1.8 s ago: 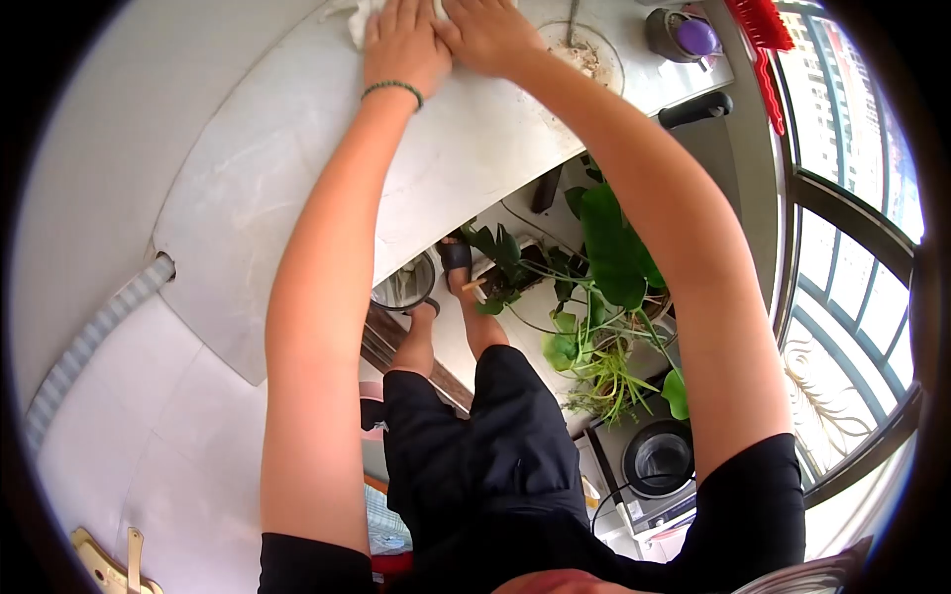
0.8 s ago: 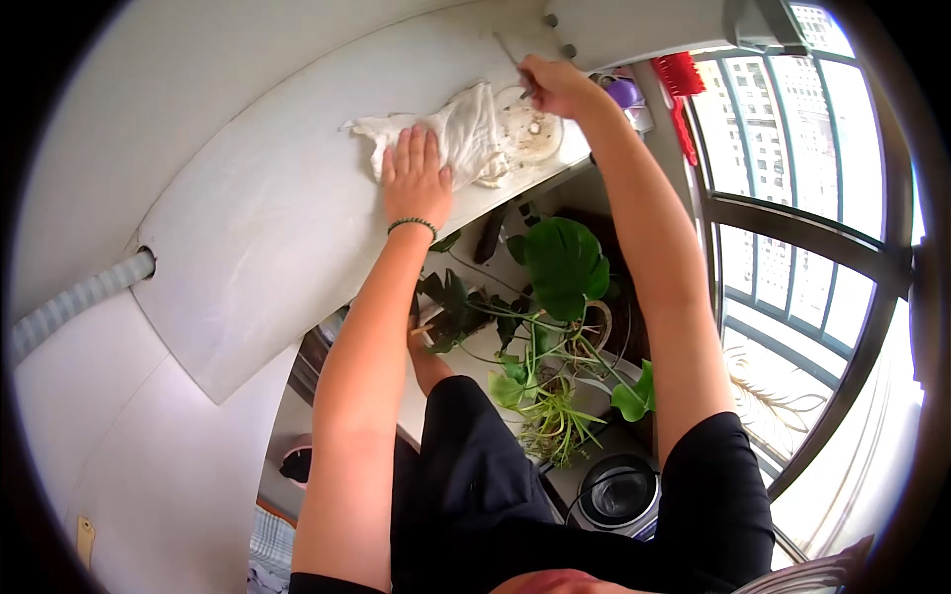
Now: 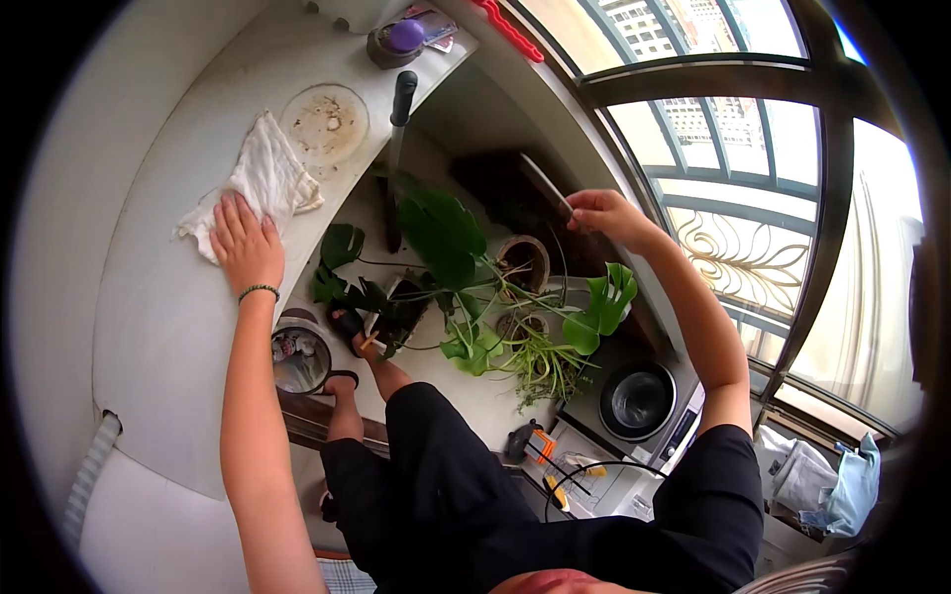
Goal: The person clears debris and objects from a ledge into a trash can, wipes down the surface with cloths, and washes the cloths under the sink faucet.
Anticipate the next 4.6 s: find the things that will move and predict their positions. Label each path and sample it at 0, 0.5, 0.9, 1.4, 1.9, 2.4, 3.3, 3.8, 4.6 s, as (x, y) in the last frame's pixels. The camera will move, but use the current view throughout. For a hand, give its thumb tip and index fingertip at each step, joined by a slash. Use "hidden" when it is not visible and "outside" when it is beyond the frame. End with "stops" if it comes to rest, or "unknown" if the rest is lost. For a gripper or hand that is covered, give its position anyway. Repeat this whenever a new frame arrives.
white cleaning cloth: (260, 181) (261, 180) (261, 180) (256, 186) (256, 186) (255, 186) (254, 191) (234, 236) (369, 92)
long mop with black grip: (397, 146) (397, 146) (397, 146) (391, 145) (495, 130) (503, 126) (485, 120) stops
right hand: (576, 215)/(563, 206) (595, 114)/(591, 110) (581, 114)/(587, 109) (374, 97)/(415, 63) (563, 68)/(572, 85) (576, 73)/(609, 95) (312, 202)/(309, 167) (238, 272)/(233, 219) (367, 107)/(372, 77)

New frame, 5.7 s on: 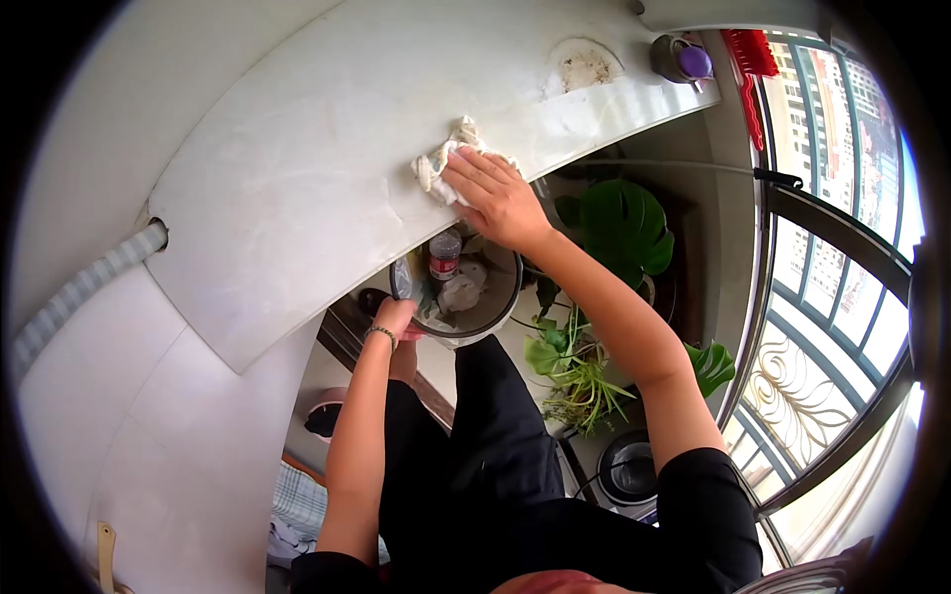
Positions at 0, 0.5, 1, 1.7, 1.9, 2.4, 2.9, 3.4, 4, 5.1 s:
white cleaning cloth: (450, 160) (649, 54) (563, 58) (593, 114) (590, 69) (584, 40) (590, 15) (580, 13) (434, 171) (442, 159)
round trash can: (458, 285) (478, 271) (486, 262) (489, 269) (492, 267) (491, 270) (489, 271) (477, 275) (475, 281) (458, 288)
left hand: (414, 303)/(415, 305) (434, 293)/(433, 299) (444, 286)/(447, 297) (439, 291)/(432, 299) (441, 292)/(440, 308) (441, 298)/(440, 305) (441, 300)/(435, 308) (430, 302)/(434, 314) (424, 307)/(428, 314) (410, 320)/(415, 329)
right hand: (464, 200)/(452, 168) (652, 60)/(652, 47) (569, 89)/(561, 65) (631, 84)/(609, 81) (603, 71)/(618, 42) (586, 46)/(582, 33) (584, 19)/(597, 11) (573, 17)/(583, 5) (450, 182)/(431, 172) (447, 166)/(430, 156)

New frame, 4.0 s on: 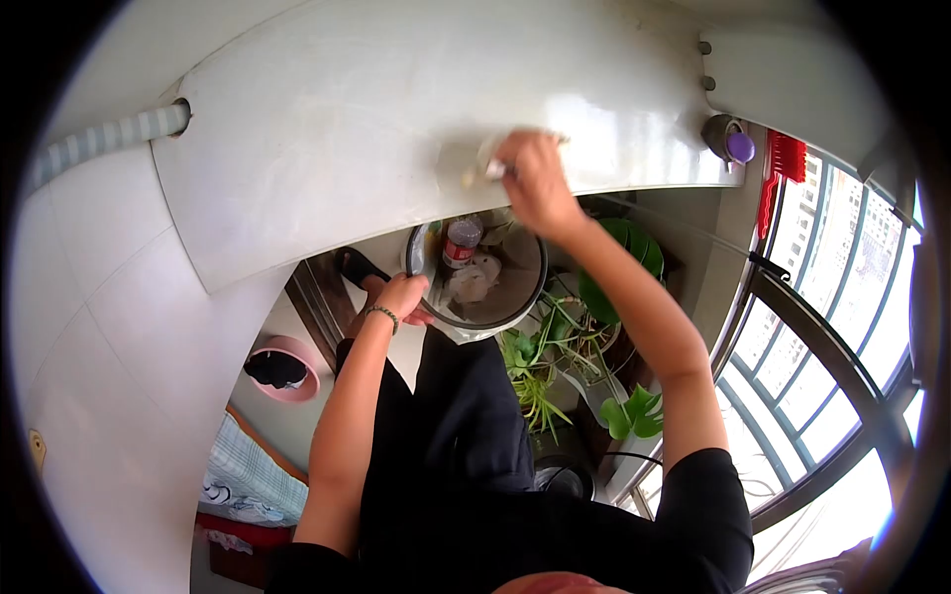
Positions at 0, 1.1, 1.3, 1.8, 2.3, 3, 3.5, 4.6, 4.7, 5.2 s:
white cleaning cloth: (499, 157) (502, 149) (357, 215) outside (318, 272) (443, 299) (495, 411) (538, 565) (535, 569) (500, 584)
round trash can: (477, 270) (457, 272) (453, 286) (377, 285) (364, 304) (385, 259) (380, 265) hidden hidden hidden
left hand: (424, 281)/(422, 288) (404, 289)/(403, 299) (391, 290)/(390, 300) (338, 307)/(340, 309) (326, 313)/(328, 312) (351, 262)/(349, 264) (339, 310)/(315, 287) (534, 566)/(538, 558) (535, 570)/(536, 564) outside/(505, 591)
right hand: (507, 172)/(499, 157) (502, 157)/(494, 142) (354, 257)/(337, 249) outside (322, 294)/(309, 292) (460, 281)/(448, 269) (515, 404)/(511, 393) (533, 570)/(536, 567) (529, 574)/(531, 570) (490, 579)/(490, 573)

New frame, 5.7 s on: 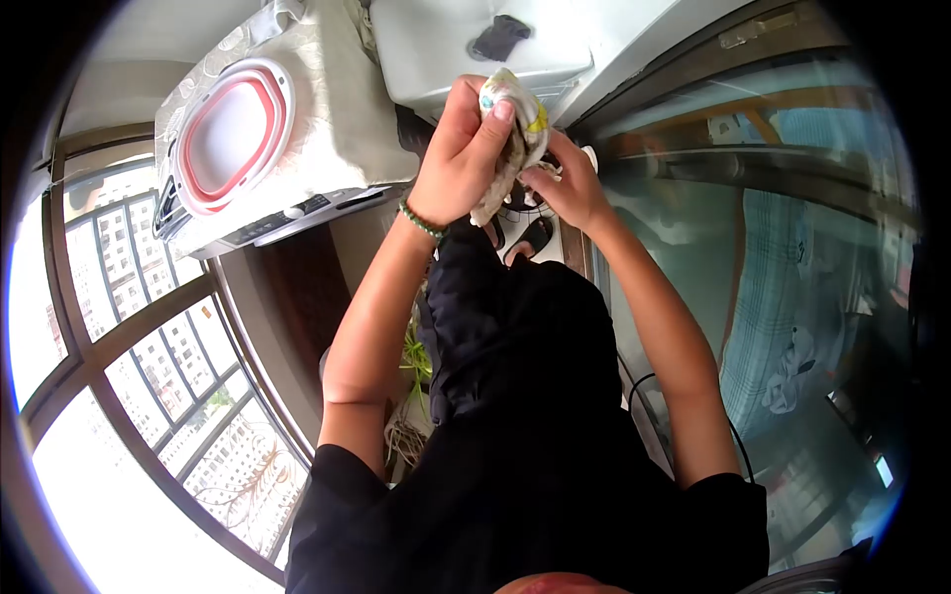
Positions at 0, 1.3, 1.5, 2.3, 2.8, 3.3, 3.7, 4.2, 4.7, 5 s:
white cleaning cloth: (511, 134) (491, 11) (489, 3) (476, 3) (474, 5) (490, 2) outside (484, 17) (486, 1) (490, 5)
left hand: (505, 103)/(510, 98) (481, 18)/(487, 12) outside (465, 2)/outside (453, 4)/outside outside outside (457, 25)/(457, 24) (468, 10)/outside outside/(504, 1)
right hand: (519, 175)/(521, 133) (524, 14)/(533, 9) (511, 6)/outside outside (482, 13)/(495, 17) outside outside (506, 8)/outside (511, 4)/outside outside

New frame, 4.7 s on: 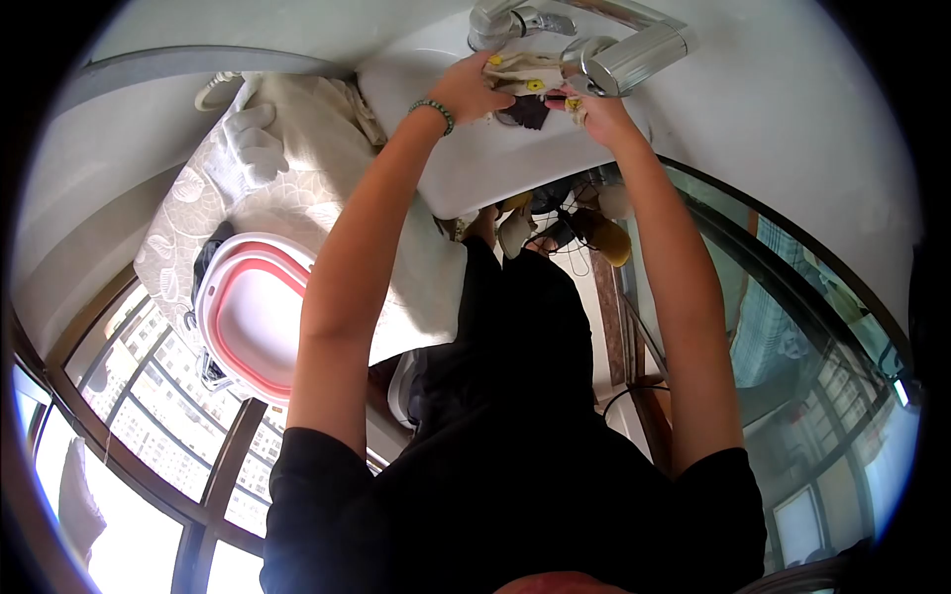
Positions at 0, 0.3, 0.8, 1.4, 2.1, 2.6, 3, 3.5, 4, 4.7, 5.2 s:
white cleaning cloth: (529, 74) (542, 92) (569, 96) (510, 85) (554, 78) (535, 83) (549, 83) (547, 90) (548, 106) (535, 93) (539, 95)
left hand: (513, 102)/(501, 61) (510, 59)/(549, 67) (552, 47)/(569, 51) (484, 58)/(521, 63) (539, 64)/(540, 69) (499, 61)/(521, 65) (538, 40)/(578, 61) (549, 62)/(543, 71) (514, 93)/(506, 75) (513, 69)/(516, 82) (508, 74)/(493, 75)
right hand: (563, 79)/(561, 65) (562, 89)/(563, 75) (580, 100)/(567, 92) (511, 94)/(521, 87) (561, 58)/(541, 61) (549, 82)/(549, 60) (544, 104)/(540, 80) (550, 53)/(542, 55) (572, 79)/(568, 91) (572, 91)/(581, 96) (602, 63)/(599, 67)

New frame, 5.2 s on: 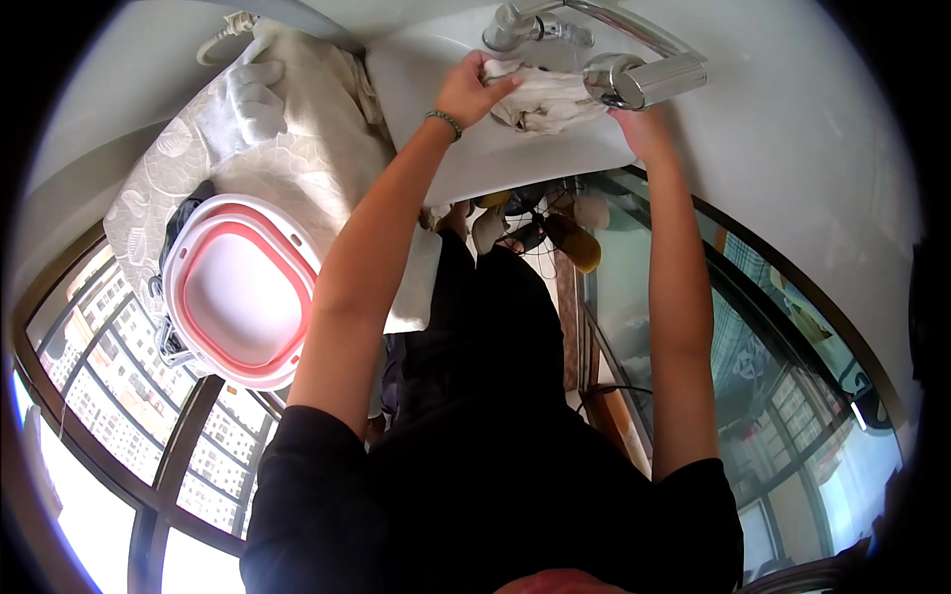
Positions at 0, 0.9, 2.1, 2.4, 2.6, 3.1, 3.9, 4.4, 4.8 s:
white cleaning cloth: (544, 98) (539, 100) (547, 99) (533, 89) (538, 96) (547, 72) (536, 90) (552, 65) (554, 94)
left hand: (518, 74)/(501, 72) (494, 103)/(496, 87) (546, 77)/(534, 91) (492, 60)/(518, 69) (521, 66)/(551, 70) (564, 71)/(576, 73) (519, 60)/(538, 69) (546, 85)/(552, 80) (541, 100)/(536, 72)
right hand: (611, 78)/(606, 81) (563, 111)/(570, 98) (554, 81)/(542, 78) (556, 102)/(556, 90) (527, 112)/(534, 98) (556, 60)/(549, 61) (560, 89)/(570, 80) (545, 52)/(546, 38) (560, 62)/(543, 69)

